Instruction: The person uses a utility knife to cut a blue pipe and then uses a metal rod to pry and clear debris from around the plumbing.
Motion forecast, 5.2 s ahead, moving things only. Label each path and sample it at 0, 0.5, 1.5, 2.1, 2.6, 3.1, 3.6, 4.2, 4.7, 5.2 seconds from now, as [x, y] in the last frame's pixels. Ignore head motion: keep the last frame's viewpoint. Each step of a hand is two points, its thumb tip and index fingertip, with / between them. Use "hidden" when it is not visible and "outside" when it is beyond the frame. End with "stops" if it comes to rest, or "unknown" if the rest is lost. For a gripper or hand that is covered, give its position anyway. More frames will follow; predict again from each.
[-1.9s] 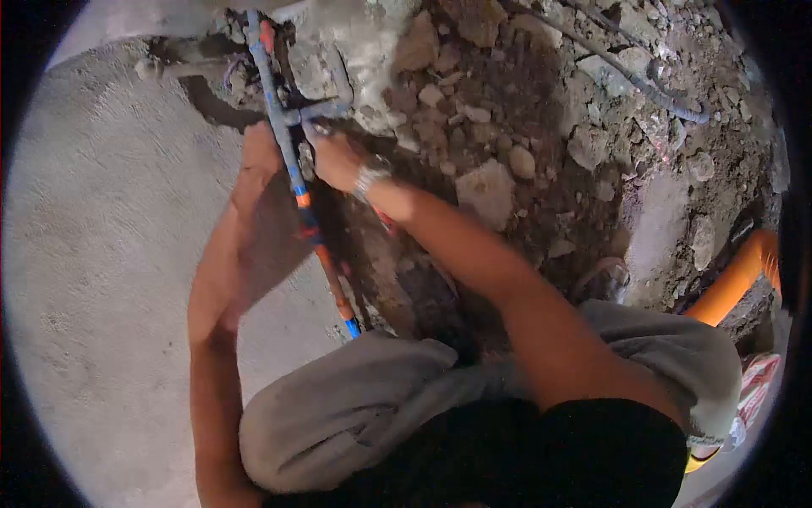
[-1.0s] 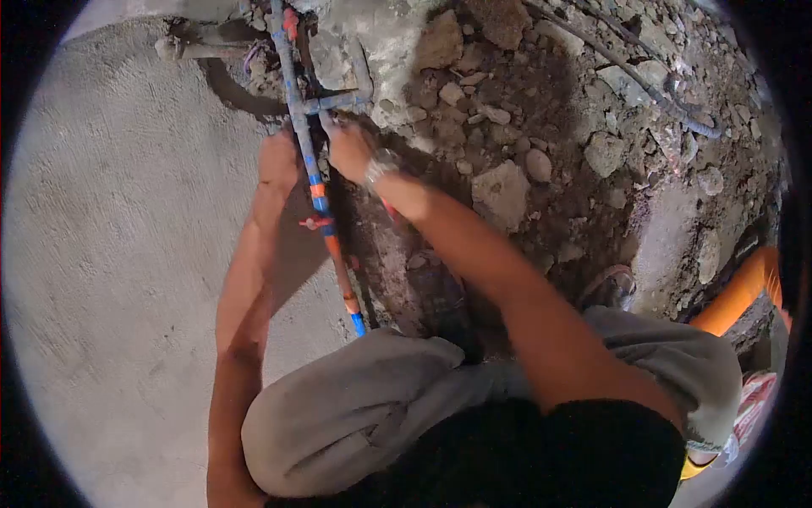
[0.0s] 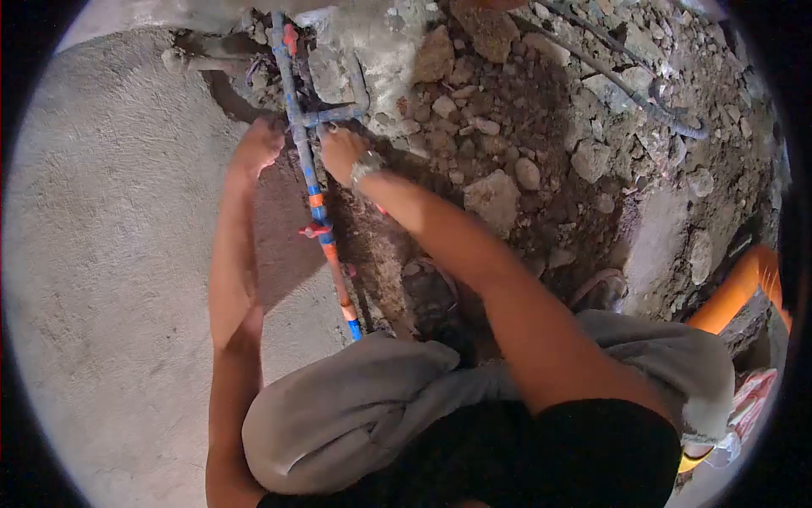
red-handled saw blade knife: [348, 163] [355, 170] [383, 187] [383, 167] [537, 175] [532, 194] [526, 216] [456, 167] [431, 178] [490, 250]
short blue pipe piece: hidden hidden [407, 292] [409, 286] [418, 235] [577, 220] [636, 249] hidden hidden hidden
left hand: [283, 131]/[284, 136] [272, 123]/[267, 112] [394, 292]/[408, 282] [398, 286]/[410, 276] [417, 256]/[425, 237] [517, 231]/[508, 202] [500, 262]/[499, 231] [466, 236]/[474, 199] [439, 230]/[447, 218] [475, 251]/[492, 235]
right hand: [332, 147]/[322, 129] [336, 152]/[324, 129] [354, 178]/[319, 162] [355, 166]/[328, 157] [545, 210]/[519, 168] [520, 229]/[519, 215] [614, 274]/[603, 250] [696, 291]/[695, 267] [488, 272]/[490, 239] [511, 318]/[522, 283]

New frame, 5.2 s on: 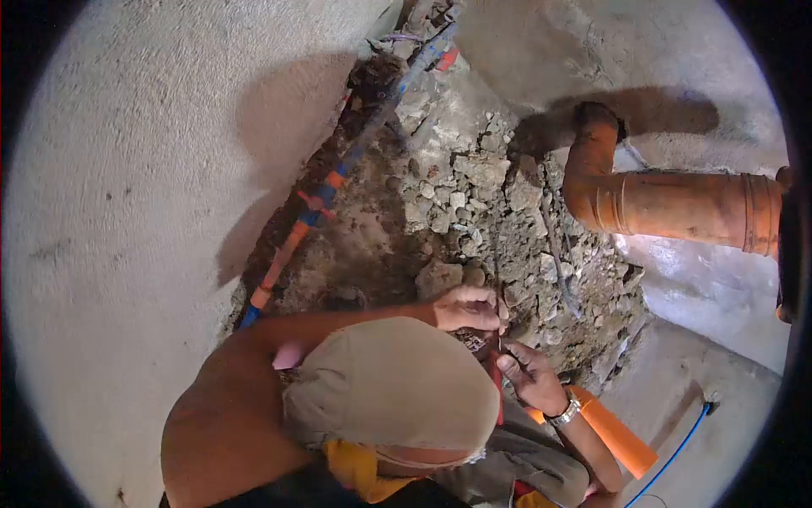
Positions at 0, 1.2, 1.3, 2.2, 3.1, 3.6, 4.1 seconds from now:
red-handled saw blade knife: [499, 324] [486, 189] [496, 192] [603, 326] [593, 302] [593, 378] [465, 482]
left hand: [497, 321]/[504, 317] [389, 409]/[367, 384] [398, 413]/[374, 387] [490, 115]/[482, 98] outside outside outside
right hand: [500, 365]/[500, 348] [478, 203]/[480, 187] [494, 214]/[492, 196] [599, 324]/[598, 320] [595, 319]/[598, 312] [585, 392]/[583, 387] [470, 475]/[471, 472]

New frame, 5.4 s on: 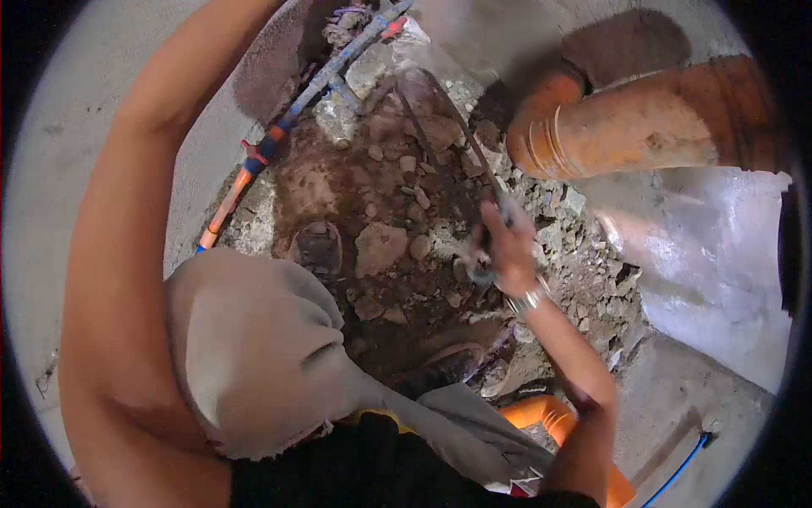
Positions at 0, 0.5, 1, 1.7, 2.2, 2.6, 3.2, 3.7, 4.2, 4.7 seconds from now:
metal-frame hacksaw: hidden [399, 118] [389, 111] [393, 96] [390, 100] [398, 88] [389, 86] [389, 86] [388, 89] [393, 92]

